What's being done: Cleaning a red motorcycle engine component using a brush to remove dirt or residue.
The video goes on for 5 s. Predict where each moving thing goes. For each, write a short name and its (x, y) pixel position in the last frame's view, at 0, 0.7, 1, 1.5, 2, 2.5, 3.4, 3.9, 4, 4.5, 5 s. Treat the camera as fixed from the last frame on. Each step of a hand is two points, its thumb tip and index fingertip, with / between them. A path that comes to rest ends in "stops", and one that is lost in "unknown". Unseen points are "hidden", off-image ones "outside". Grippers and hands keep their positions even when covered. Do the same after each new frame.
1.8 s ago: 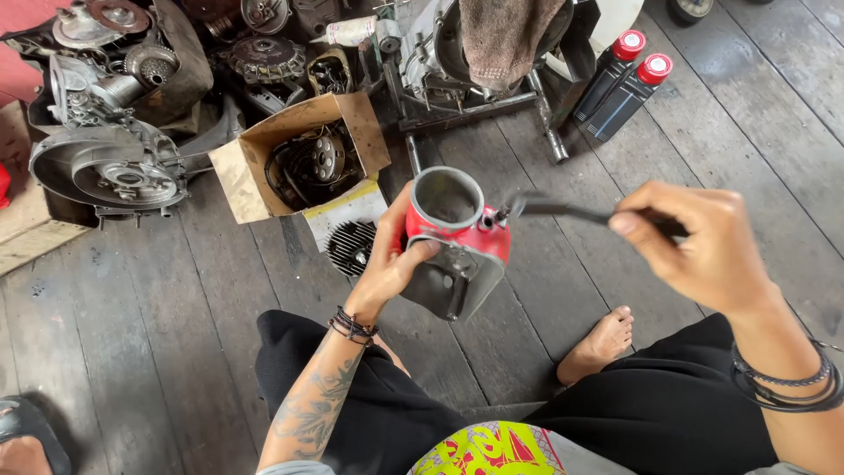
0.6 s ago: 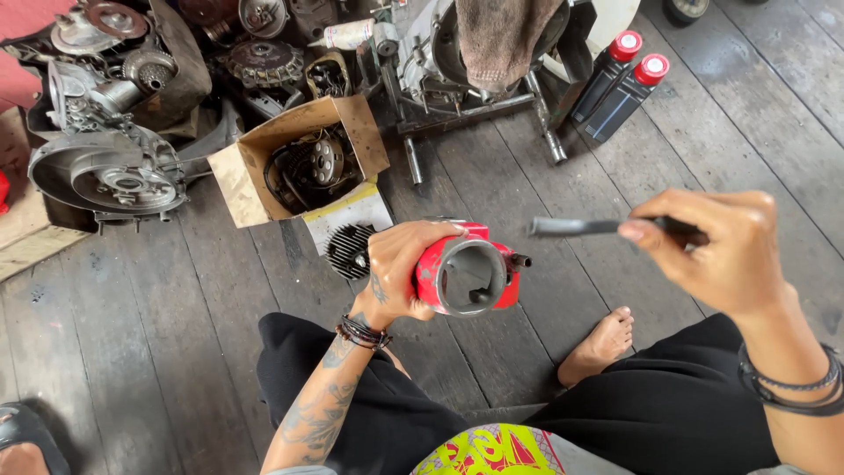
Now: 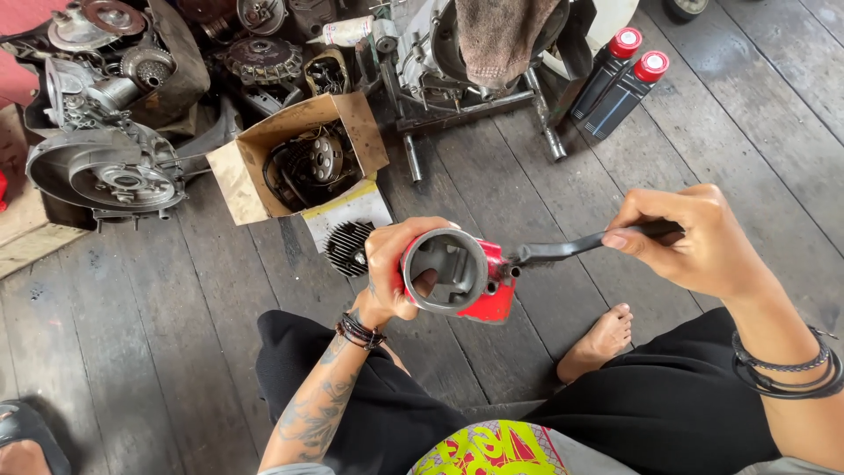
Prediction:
red metal carburetor housing: (456, 274) (471, 291) (477, 303) (470, 299) (463, 298) (462, 296) (464, 288) (449, 291) (444, 290) (437, 285) (434, 290)
black wire brush: (593, 241) (583, 256) (586, 251) (595, 243) (585, 245) (578, 261) (562, 227) (559, 212) (536, 227) (495, 250) (521, 242)
left hand: (438, 283)/(449, 232) (455, 284)/(472, 259) (470, 292)/(474, 276) (459, 290)/(466, 274) (440, 285)/(460, 271) (442, 280)/(457, 270) (442, 241)/(450, 209) (471, 238)/(480, 223) (460, 234)/(481, 220) (427, 226)/(447, 203) (467, 236)/(465, 240)
right hand: (606, 245)/(621, 246) (601, 264)/(608, 249) (586, 262)/(593, 253) (594, 252)/(597, 236) (571, 259)/(589, 244) (564, 266)/(586, 259) (571, 235)/(586, 227) (565, 219)/(565, 223) (549, 223)/(545, 237) (508, 259)/(508, 281) (534, 246)/(532, 263)

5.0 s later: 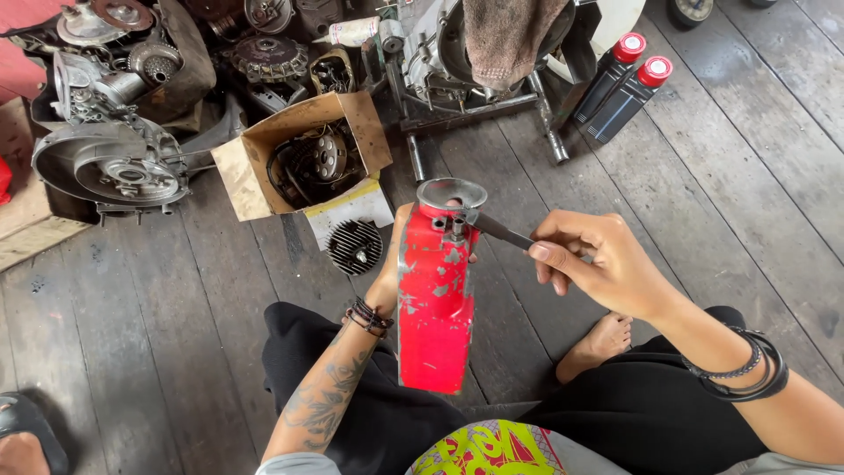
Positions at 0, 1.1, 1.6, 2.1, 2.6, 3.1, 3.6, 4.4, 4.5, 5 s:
red metal carburetor housing: (437, 288) (431, 290) (412, 291) (411, 268) (438, 217) (420, 216) (426, 193) (414, 206) (408, 204) (408, 201)
black wire brush: (524, 241) (577, 214) (539, 230) (514, 251) (534, 247) (555, 290) (552, 239) (550, 260) (552, 238) (549, 252)
left hand: (470, 234)/(469, 238) (454, 226)/(450, 231) (421, 226)/(466, 217) (418, 219)/(445, 202) (391, 184)/(406, 186) (364, 185)/(380, 184) (385, 192)/(416, 176) (369, 200)/(385, 205) stops
right hand: (537, 246)/(535, 262) (586, 228)/(588, 223) (541, 225)/(542, 235) (528, 250)/(530, 256) (553, 263)/(541, 247) (585, 303)/(569, 290) (569, 249)/(558, 241) (567, 271)/(558, 256) (580, 247)/(570, 238) (580, 260)/(568, 248)

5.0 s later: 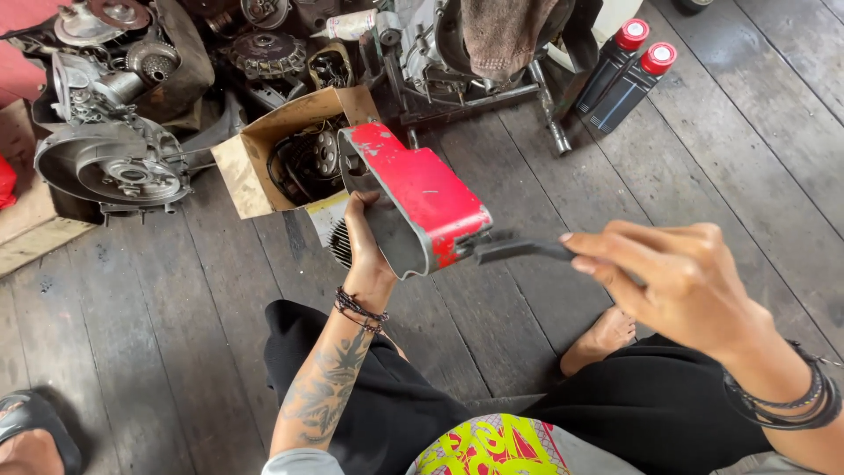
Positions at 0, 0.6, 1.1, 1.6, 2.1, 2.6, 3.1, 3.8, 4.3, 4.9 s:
red metal carburetor housing: (411, 198) (398, 200) (397, 197) (385, 198) (393, 195) (422, 199) (424, 201) (423, 203) stops
black wire brush: (554, 249) (580, 214) (631, 98) outside (577, 95) (507, 299) (540, 312) (569, 323) (567, 258) (541, 279)
brown rag: (509, 34) (509, 34) (509, 34) outside (702, 48) (450, 279) (504, 251) (554, 200) (513, 265) (496, 275)
left hand: (370, 194)/(386, 199) (358, 196)/(372, 200) (361, 194)/(370, 201) (357, 197)/(369, 205) (363, 198)/(370, 201) (382, 193)/(399, 192) (383, 197)/(399, 206) (375, 197)/(394, 202) (376, 204)/(391, 207) (383, 200)/(399, 204)
right hand: (585, 258)/(573, 246) (602, 220)/(594, 214) (594, 107)/(612, 136) outside outside (509, 252)/(495, 252) (528, 250)/(511, 252) (553, 261)/(539, 267) (560, 203)/(549, 209) (536, 228)/(520, 232)

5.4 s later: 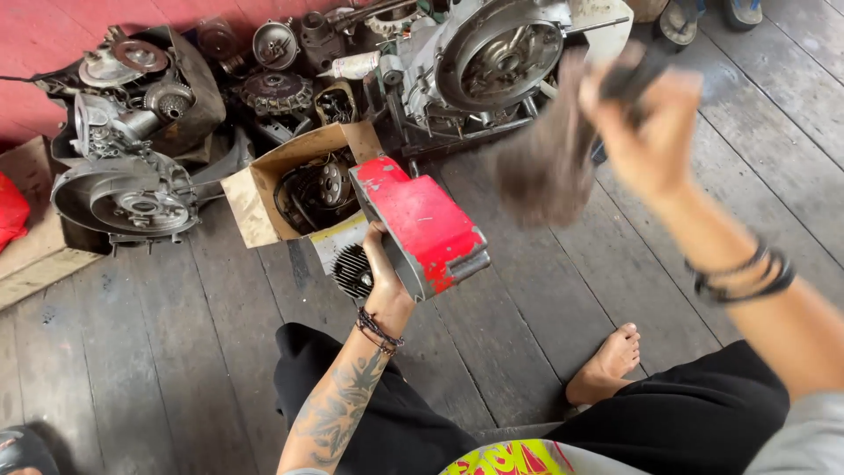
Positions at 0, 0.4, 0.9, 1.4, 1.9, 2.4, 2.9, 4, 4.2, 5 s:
red metal carburetor housing: (418, 227) (415, 230) (426, 228) (441, 232) (439, 231) (438, 221) (434, 219) (449, 243) (460, 251) (447, 237)
black wire brush: (630, 79) (592, 118) (545, 167) (576, 255) (574, 267) (524, 269) (509, 258) (590, 190) (536, 247) (554, 232)
brown rag: (551, 158) (534, 114) (514, 62) stops
left hand: (378, 228)/(394, 227) (378, 230)/(395, 225) (395, 232)/(411, 228) (403, 228)/(417, 232) (413, 233)/(420, 235) (420, 233)/(423, 235) (413, 231)/(417, 232) (398, 211)/(413, 223) (419, 202)/(415, 212) (406, 191)/(406, 217)

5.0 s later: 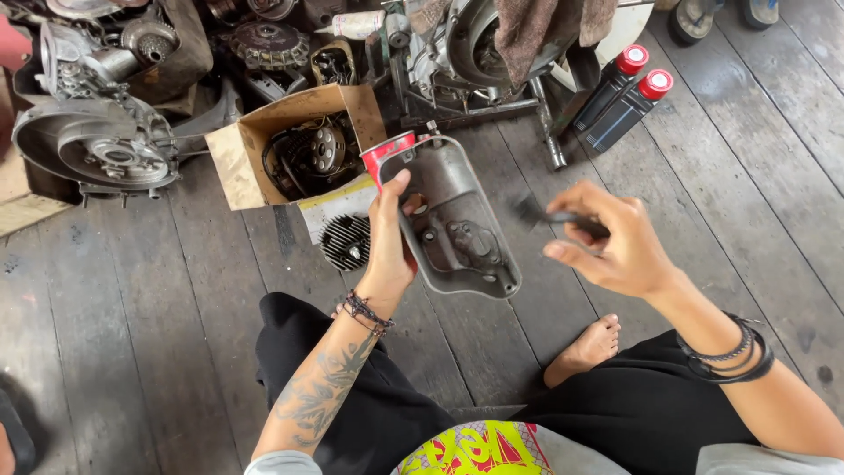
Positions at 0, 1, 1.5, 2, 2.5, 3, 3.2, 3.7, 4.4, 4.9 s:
red metal carburetor housing: (444, 214) (433, 198) (450, 204) (463, 218) (463, 222) (458, 227) (457, 230) (453, 229) (476, 255) (497, 269)
black wire brush: (561, 216) (518, 242) (535, 240) (556, 181) (576, 175) (607, 165) (603, 158) (620, 191) (607, 239) (624, 240)
left hand: (404, 161)/(402, 189) (417, 195)/(426, 167) (448, 202)/(433, 159) (439, 194)/(448, 172) (434, 192)/(459, 196) (418, 196)/(443, 205) (423, 209)/(451, 203) (466, 275)/(457, 202) (494, 264)/(481, 189) (509, 305)/(503, 209)
right hand: (542, 239)/(545, 212) (548, 263)/(512, 229) (552, 246)/(558, 241) (590, 184)/(600, 189) (621, 185)/(619, 180) (648, 163)/(657, 165) (646, 157)/(660, 161) (642, 198)/(676, 207) (650, 235)/(696, 236) (664, 244)/(703, 221)

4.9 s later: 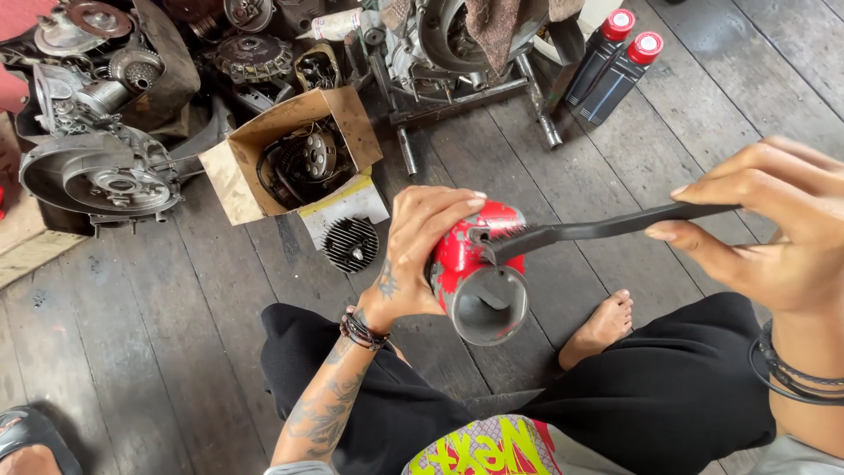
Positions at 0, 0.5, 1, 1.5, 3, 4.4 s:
red metal carburetor housing: (480, 268) (481, 272) (479, 258) (468, 249) (463, 245) (439, 232)
black wire brush: (609, 227) (617, 241) (635, 244) (664, 201) (621, 253) (647, 169)
left hand: (496, 303)/(480, 208) (487, 314)/(509, 230) (476, 308)/(508, 224) (478, 288)/(504, 231) (492, 279)/(489, 211) (432, 269)/(423, 207)
right hand: (650, 228)/(686, 201) (661, 230)/(684, 200) (692, 220)/(720, 187) (702, 197)/(731, 176) (668, 241)/(700, 215) (679, 177)/(692, 166)

